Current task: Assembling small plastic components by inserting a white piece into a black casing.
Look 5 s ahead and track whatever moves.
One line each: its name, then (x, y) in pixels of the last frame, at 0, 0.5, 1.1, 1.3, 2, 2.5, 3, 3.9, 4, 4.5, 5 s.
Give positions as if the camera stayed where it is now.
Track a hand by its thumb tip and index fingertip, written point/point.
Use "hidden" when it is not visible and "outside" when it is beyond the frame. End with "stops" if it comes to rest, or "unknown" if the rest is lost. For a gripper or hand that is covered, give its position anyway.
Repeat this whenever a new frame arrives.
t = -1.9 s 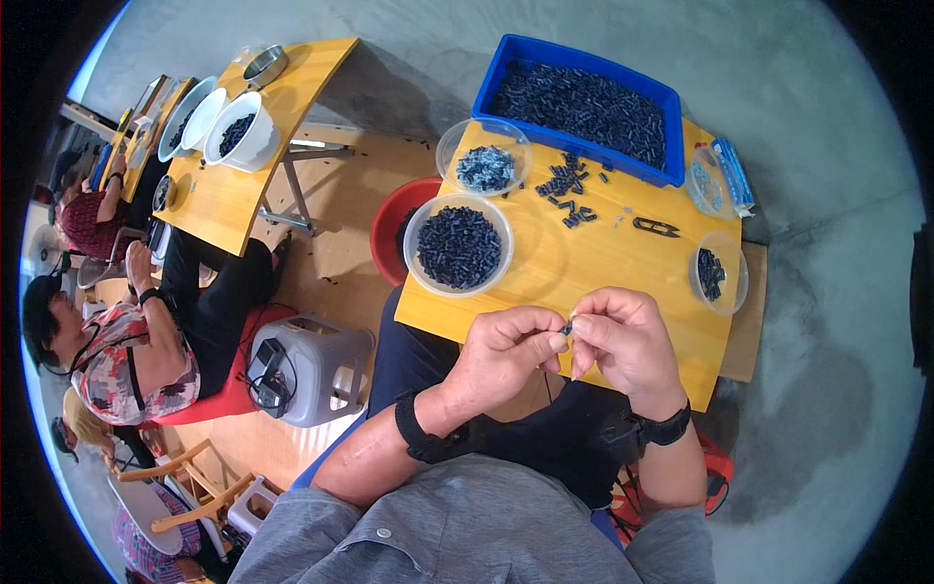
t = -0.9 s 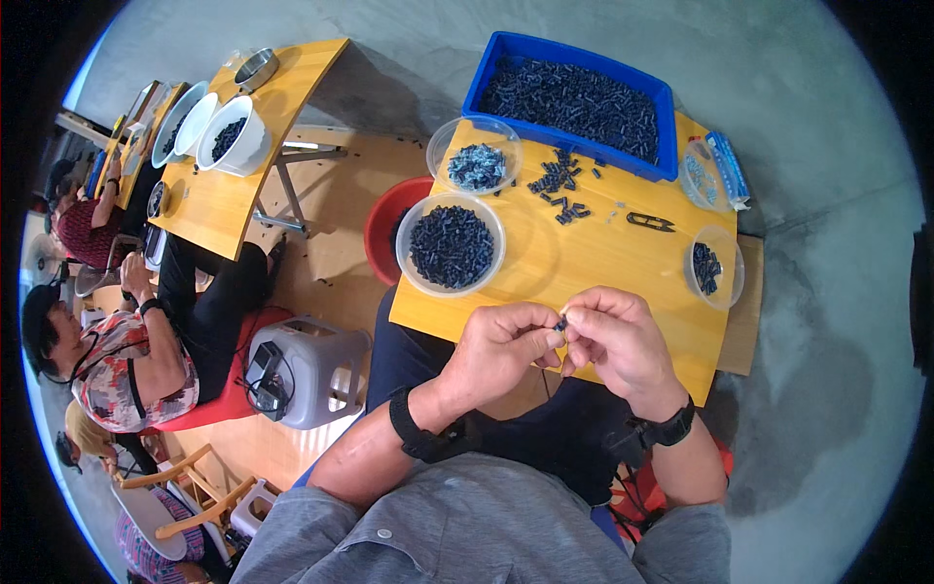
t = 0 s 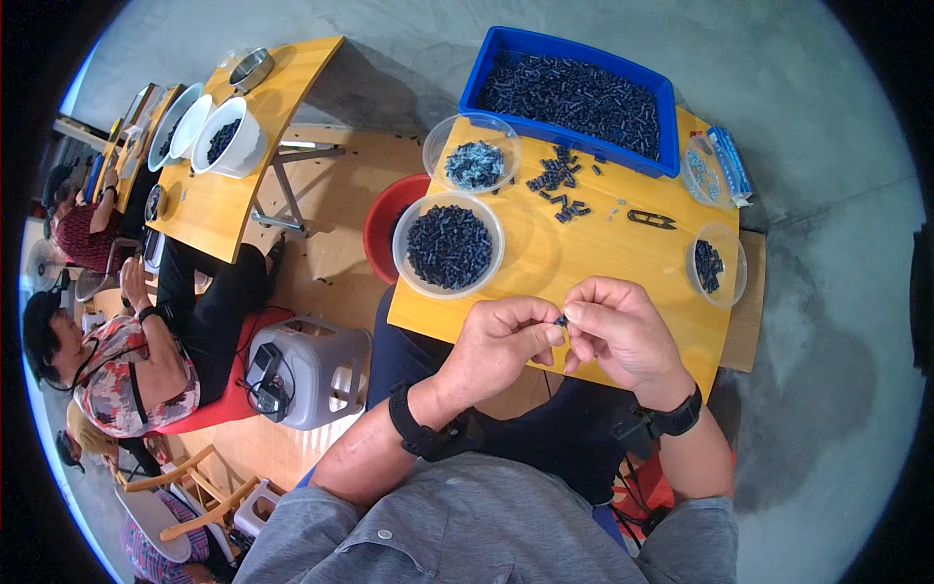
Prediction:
black plastic casing: (562, 320) (569, 321) (579, 343) (572, 345) (564, 339) (595, 340) hidden hidden hidden hidden hidden
left hand: (559, 330)/(563, 334) (563, 333)/(568, 329) (575, 352)/(592, 339) (568, 353)/(589, 338) (562, 350)/(568, 353) (552, 376)/(565, 347) outside outside (535, 481)/(543, 473) (522, 321)/(525, 317) (515, 313)/(508, 312)
right hand: (574, 305)/(568, 314) (607, 281)/(581, 327) (588, 313)/(577, 370) (570, 316)/(564, 363) (573, 311)/(551, 353) (607, 320)/(589, 347) (715, 266)/(707, 282) (559, 275)/(564, 272) (549, 273)/(553, 268) (474, 263)/(473, 252) (442, 256)/(445, 251)

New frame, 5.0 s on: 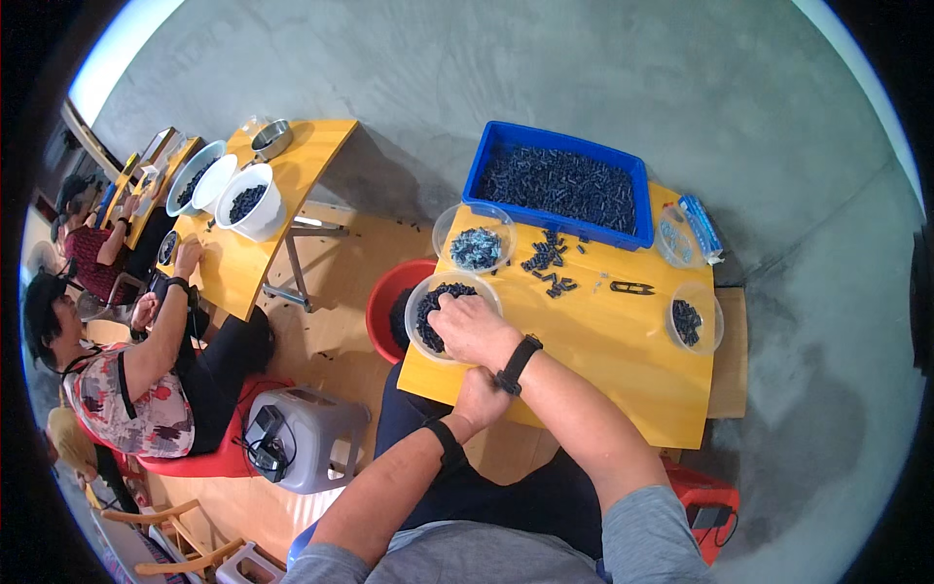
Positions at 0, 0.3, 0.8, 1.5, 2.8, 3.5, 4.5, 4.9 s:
right hand: (447, 328)/(449, 324) (452, 323)/(453, 323) (459, 311)/(456, 313) (464, 303)/(460, 301) (619, 314)/(624, 298) (608, 335)/(616, 321) (598, 297)/(600, 296) (580, 289)/(575, 280)

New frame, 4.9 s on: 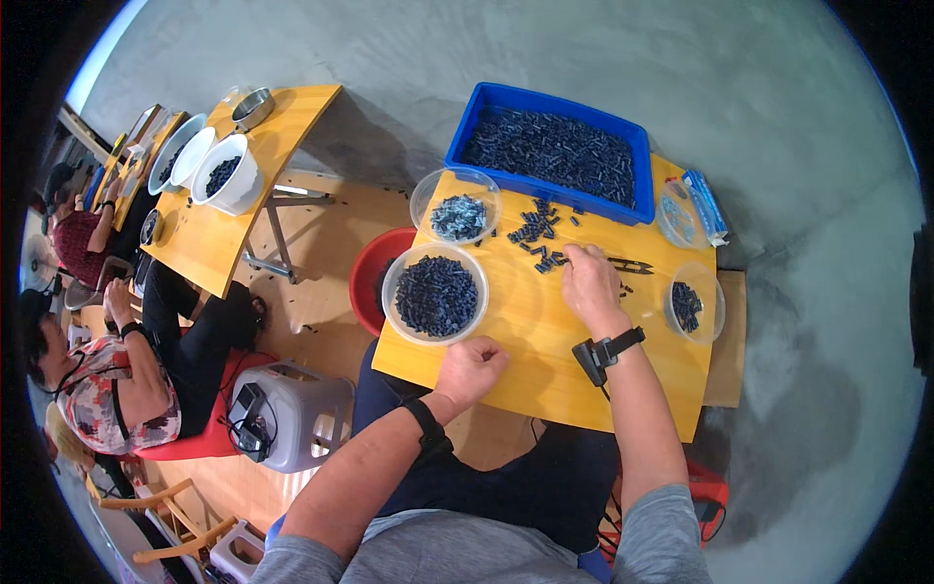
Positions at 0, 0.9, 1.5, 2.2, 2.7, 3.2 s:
black plastic casing: hidden (554, 256) (559, 262) (565, 315) (529, 346) (516, 347)
left hand: (505, 355)/(498, 356) (506, 355)/(498, 358) (506, 355)/(499, 357) (511, 356)/(510, 345) (527, 356)/(530, 349) (514, 353)/(518, 354)
right hand: (571, 265)/(567, 255) (558, 265)/(562, 254) (561, 268)/(566, 267) (577, 319)/(569, 312) (541, 349)/(537, 347) (565, 310)/(564, 313)

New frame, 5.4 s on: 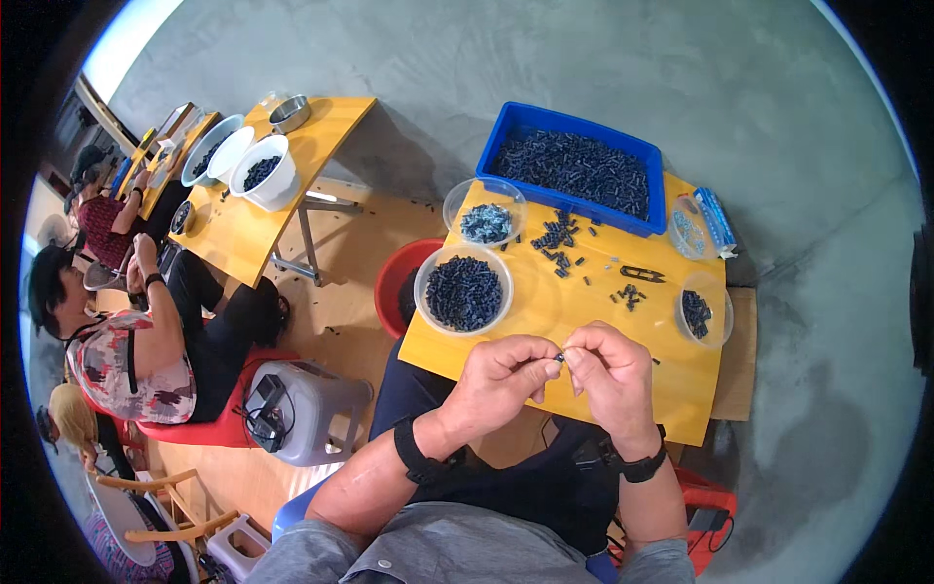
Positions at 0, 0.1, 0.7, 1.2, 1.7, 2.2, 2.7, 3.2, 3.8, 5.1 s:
black plastic casing: (559, 356) (556, 354) (557, 354) (549, 368) (543, 380) (543, 350) (547, 352) (545, 353) (545, 348) (539, 339)
small black plastic plug: (587, 280) (587, 280) (587, 280) (587, 280) (576, 290) (579, 299) (584, 312) (547, 334) (543, 331) hidden
left hand: (555, 363)/(559, 364) (554, 363)/(558, 364) (553, 361)/(559, 361) (544, 376)/(549, 379) (540, 387)/(543, 387) (538, 358)/(542, 357) (542, 359)/(546, 358) (543, 360)/(548, 361) (542, 355)/(549, 361) (535, 345)/(541, 343)
right hand: (570, 353)/(568, 354) (566, 354)/(565, 355) (568, 357)/(571, 353) (562, 374)/(556, 369) (582, 305)/(583, 294) (584, 305)/(585, 299) (589, 323)/(584, 315) (561, 346)/(555, 336) (555, 345)/(554, 336) (548, 326)/(543, 337)

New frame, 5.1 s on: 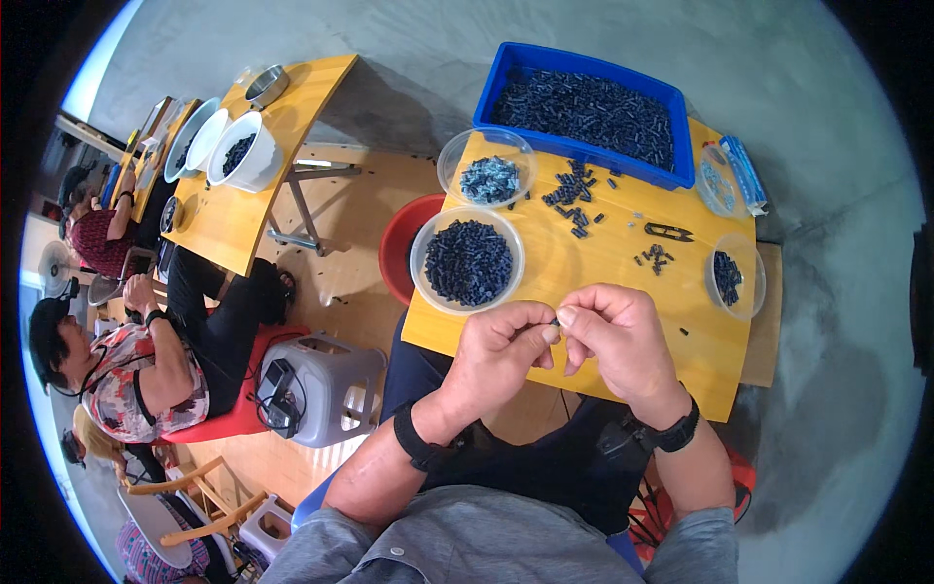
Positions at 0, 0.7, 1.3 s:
black plastic casing: (556, 321) (554, 313) (568, 337)
left hand: (552, 328)/(558, 324) (551, 325)/(558, 322) (564, 342)/(572, 351)
right hand: (566, 309)/(560, 321) (589, 287)/(563, 338) (577, 299)/(578, 370)

